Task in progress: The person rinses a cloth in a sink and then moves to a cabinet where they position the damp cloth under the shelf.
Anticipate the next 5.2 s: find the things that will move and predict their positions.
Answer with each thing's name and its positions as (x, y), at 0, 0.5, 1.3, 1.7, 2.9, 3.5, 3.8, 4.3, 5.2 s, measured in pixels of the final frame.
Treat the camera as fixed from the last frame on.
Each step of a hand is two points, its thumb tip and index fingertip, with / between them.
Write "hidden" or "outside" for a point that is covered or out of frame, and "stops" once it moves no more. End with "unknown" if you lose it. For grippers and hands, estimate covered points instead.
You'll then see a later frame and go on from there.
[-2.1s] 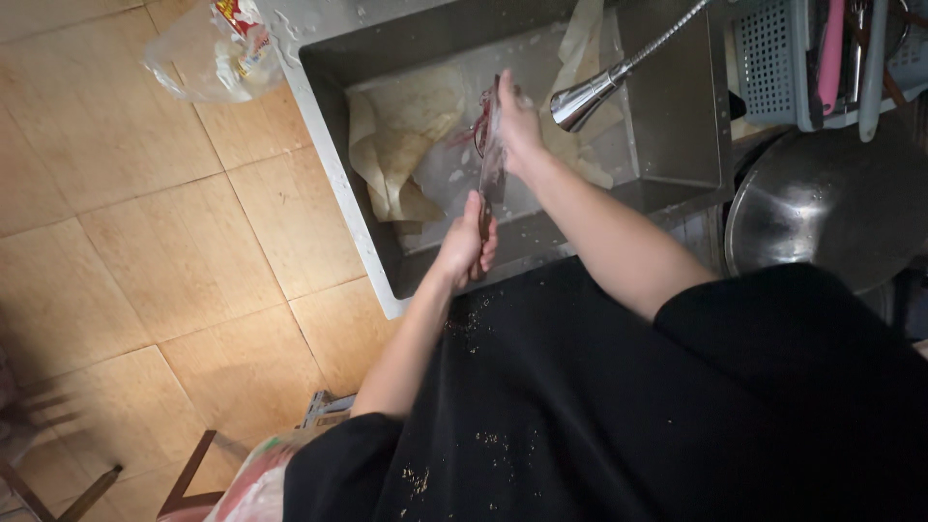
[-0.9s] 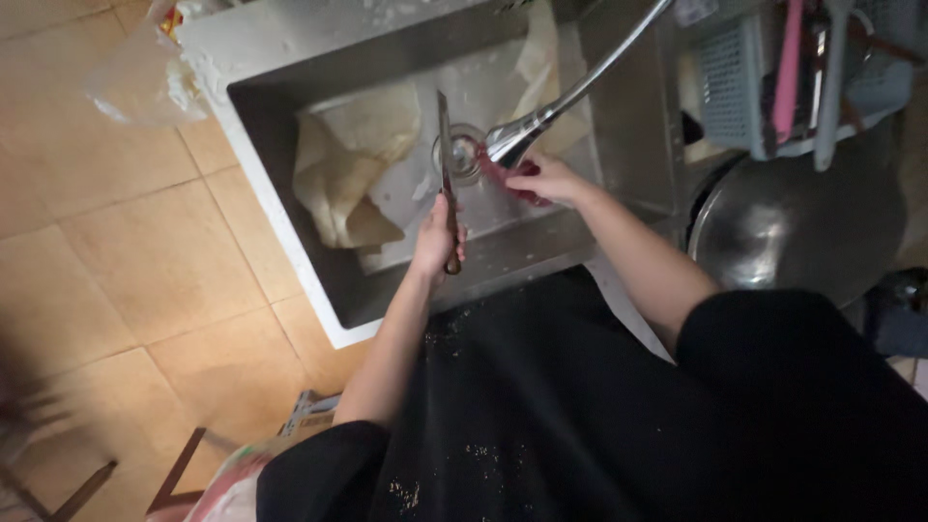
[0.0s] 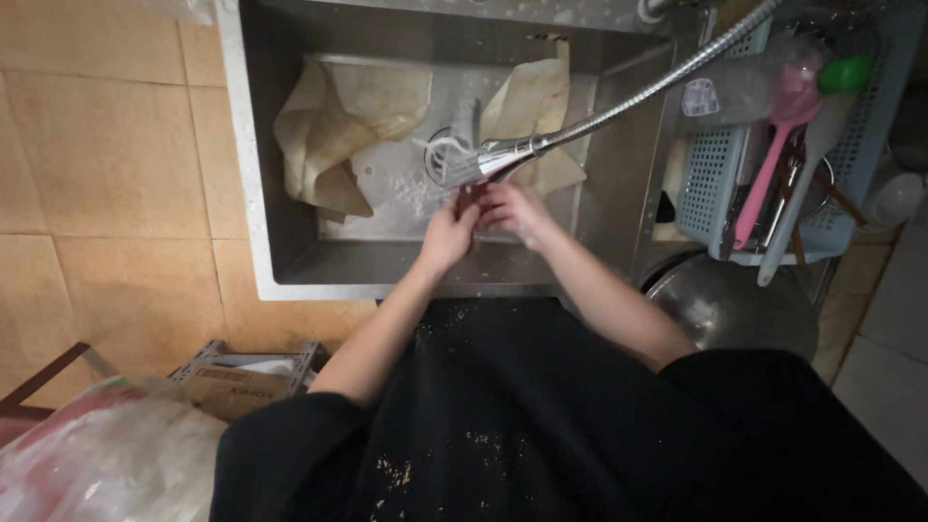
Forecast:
kitchen knife with brown wooden handle: (464, 152) (425, 198) (450, 171) (457, 186) (374, 118) (779, 244) (835, 207) (741, 171) (741, 171)
red mesh scrubber: (490, 203) (490, 203) (490, 203) (490, 203) (490, 203) (490, 203) (490, 203) (490, 203) (616, 99)
stained beige cloth: (334, 141) (334, 141) (334, 141) (334, 141) (334, 141) (334, 141) (334, 141) (321, 139) (406, 142)
left hand: (472, 206)/(470, 199) (417, 258)/(417, 237) (449, 227)/(438, 185) (415, 186)/(421, 184) (385, 123)/(388, 122) (460, 124)/(473, 132) (445, 148)/(448, 156) (374, 163)/(361, 156) (399, 157)/(395, 149)
right hand: (505, 178)/(490, 190) (481, 161)/(467, 173) (447, 182)/(436, 182) (471, 210)/(460, 204) (421, 166)/(435, 149) (700, 293)/(710, 294) (801, 249)/(825, 240) (690, 35)/(694, 21) (640, 85)/(618, 75)

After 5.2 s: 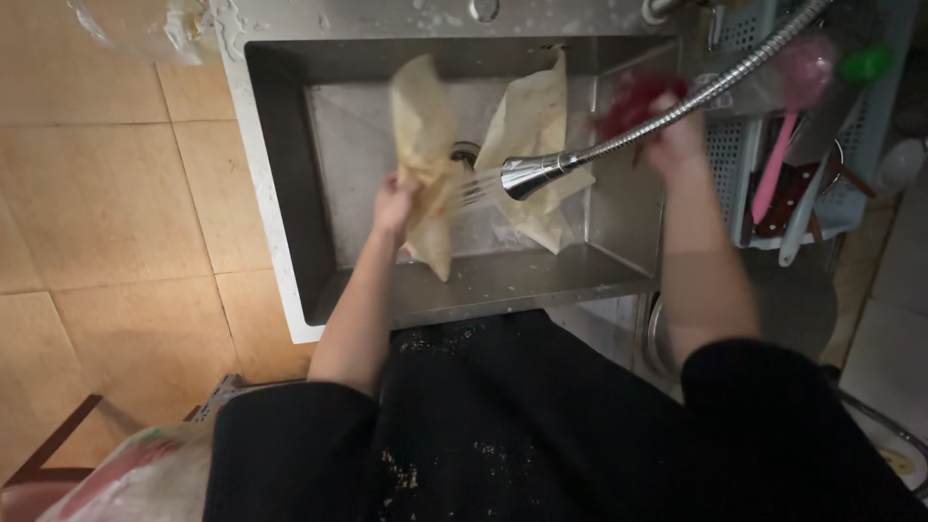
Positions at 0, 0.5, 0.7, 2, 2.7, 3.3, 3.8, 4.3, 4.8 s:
red mesh scrubber: (638, 107) (670, 60) (534, 210) (458, 190) (519, 130) (490, 113) (508, 142) (504, 163) (401, 152)
stained beige cloth: (426, 167) (385, 194) (430, 186) (395, 152) (407, 137) (399, 148) (398, 140) (405, 136) (416, 154)
left hand: (418, 181)/(412, 173) (380, 181)/(371, 179) (435, 172)/(434, 164) (397, 219)/(398, 196) (392, 218)/(358, 160) (390, 227)/(360, 167) (391, 222)/(362, 163) (393, 219)/(366, 159) (408, 247)/(409, 236)
right hand: (661, 92)/(636, 83) (682, 61)/(666, 41) (532, 178)/(530, 163) (464, 175)/(459, 172) (532, 143)/(528, 120) (474, 131)/(482, 102) (480, 180)/(482, 148) (500, 198)/(492, 184) (408, 176)/(399, 155)

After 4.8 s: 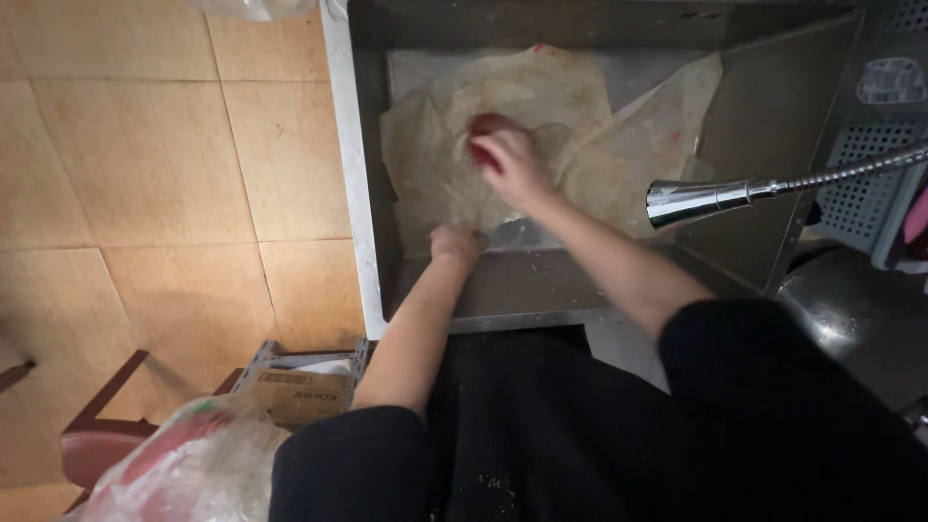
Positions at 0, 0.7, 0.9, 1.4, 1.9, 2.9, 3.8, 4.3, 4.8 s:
red mesh scrubber: (489, 138) (516, 189) (476, 136) (518, 111) (512, 116) (634, 93) (597, 71) (628, 197) (520, 76)
stained beige cloth: (493, 138) (495, 163) (506, 169) (500, 165) (497, 167) (513, 165) (516, 115) (517, 141) (508, 147)
left hand: (474, 240)/(473, 227) (465, 254)/(482, 245) (455, 209)/(444, 176) (440, 194)/(426, 158) (437, 199)/(426, 163) (430, 160)/(429, 123) (465, 194)/(494, 159) (475, 239)/(474, 220) (455, 204)/(430, 161)
right hand: (492, 165)/(485, 141) (539, 171)/(531, 171) (469, 176)/(465, 149) (498, 117)/(505, 88) (495, 145)/(504, 99) (635, 95)/(652, 84) (571, 79)/(581, 67) (600, 185)/(608, 170) (520, 110)/(523, 88)

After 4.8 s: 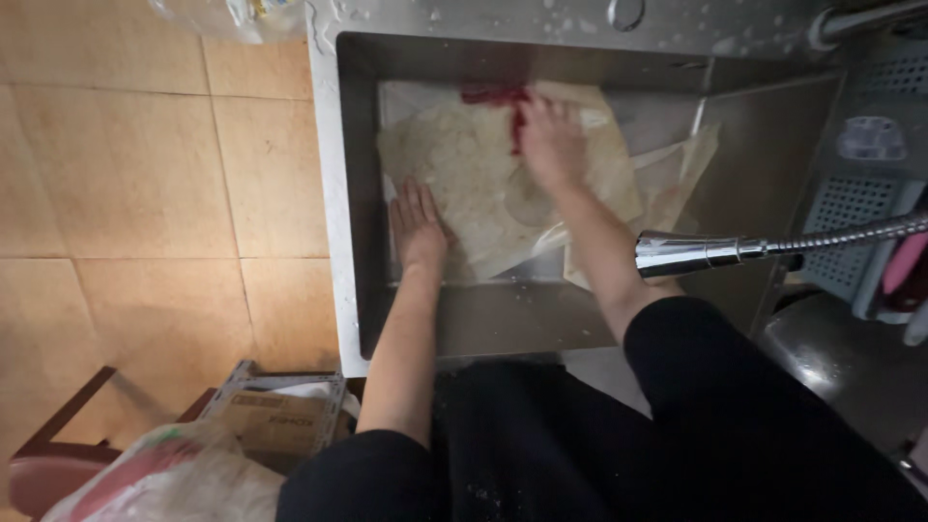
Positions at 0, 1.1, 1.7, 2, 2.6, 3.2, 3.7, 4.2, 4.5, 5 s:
red mesh scrubber: (515, 110) (705, 192) (711, 55) stops
stained beige cloth: (500, 177) (508, 179) (516, 187) (508, 180) (599, 180) (556, 178) (599, 214) (538, 128) (559, 215) (560, 202)
left hand: (445, 231)/(422, 188) (445, 216)/(431, 178) (458, 219)/(433, 218) (455, 216)/(430, 215) (612, 205)/(608, 203) (551, 206)/(547, 197) (623, 245)/(615, 229) (574, 199)/(574, 178) (595, 279)/(604, 265) (552, 202)/(551, 185)
right hand: (514, 142)/(517, 121) (704, 195)/(723, 174) outside (906, 35)/outside (602, 262)/(620, 216) (567, 269)/(564, 263) (575, 298)/(606, 272) (530, 188)/(565, 149) (573, 262)/(561, 237) (594, 218)/(575, 205)

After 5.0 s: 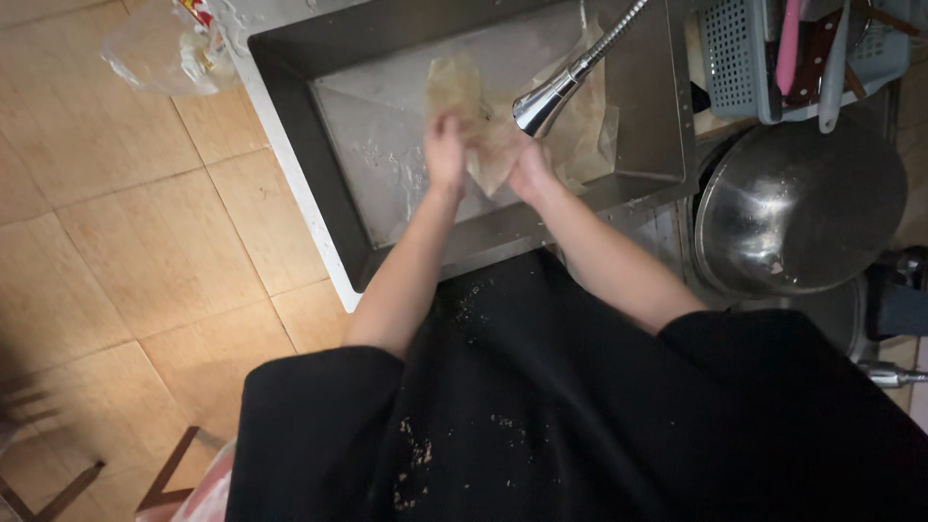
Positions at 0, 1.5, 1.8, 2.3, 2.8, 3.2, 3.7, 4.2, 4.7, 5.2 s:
stained beige cloth: (476, 123) (441, 148) (521, 155) (584, 141) (433, 164) (423, 150) (538, 142) (450, 163) (500, 167) (599, 158)
left hand: (458, 118)/(460, 110) (443, 176)/(446, 164) (472, 148)/(482, 145) (514, 133)/(520, 127) (377, 206)/(353, 200) (426, 118)/(460, 118) (507, 66)/(543, 73) (451, 151)/(468, 167) (487, 122)/(504, 146) (507, 119)/(517, 130)
right hand: (512, 129)/(496, 126) (529, 116)/(517, 117) (582, 138)/(573, 135) (671, 136)/(649, 129) (464, 134)/(462, 134) (463, 187)/(441, 187) (597, 204)/(568, 194) (525, 107)/(497, 126) (553, 168)/(552, 171) (711, 133)/(706, 126)

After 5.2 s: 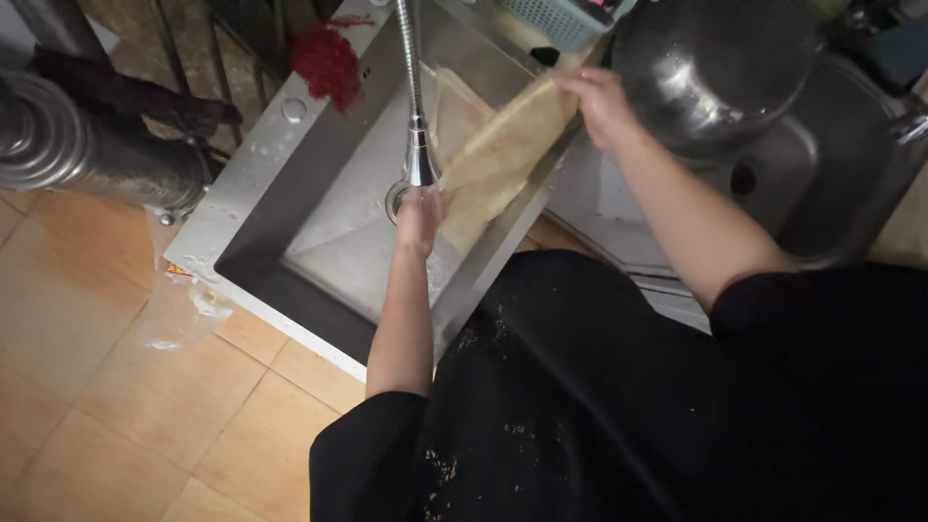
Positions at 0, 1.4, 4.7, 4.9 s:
stained beige cloth: (500, 160) outside outside outside
left hand: (421, 184)/(436, 184) outside outside outside
right hand: (560, 79)/(554, 76) outside outside outside

